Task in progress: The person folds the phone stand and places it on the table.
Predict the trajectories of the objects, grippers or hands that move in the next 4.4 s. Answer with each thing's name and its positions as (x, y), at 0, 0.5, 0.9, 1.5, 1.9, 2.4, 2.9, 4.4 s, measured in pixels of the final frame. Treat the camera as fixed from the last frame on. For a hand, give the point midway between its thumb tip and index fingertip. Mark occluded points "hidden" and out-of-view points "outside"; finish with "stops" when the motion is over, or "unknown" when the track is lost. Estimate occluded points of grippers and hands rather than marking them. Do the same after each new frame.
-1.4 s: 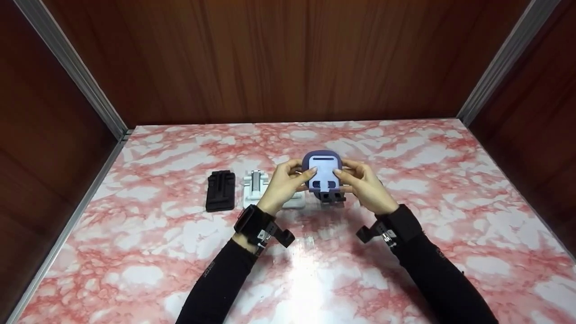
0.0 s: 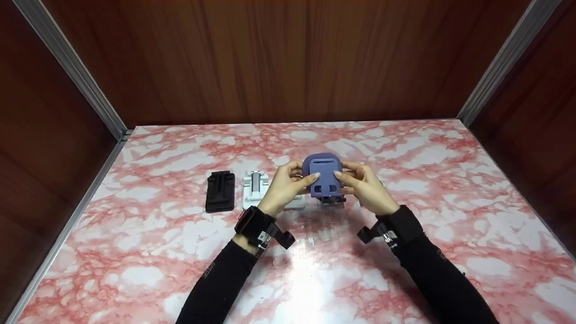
purple folding phone stand: (322, 175) (322, 176) (322, 177) (323, 175) (327, 172) (337, 172) (362, 173) hidden
left hand: (321, 170) (320, 172) (320, 174) (321, 171) (321, 158) (299, 155) (277, 162) unknown
right hand: (336, 166) (335, 167) (335, 166) (337, 165) (340, 164) (352, 164) (377, 165) unknown

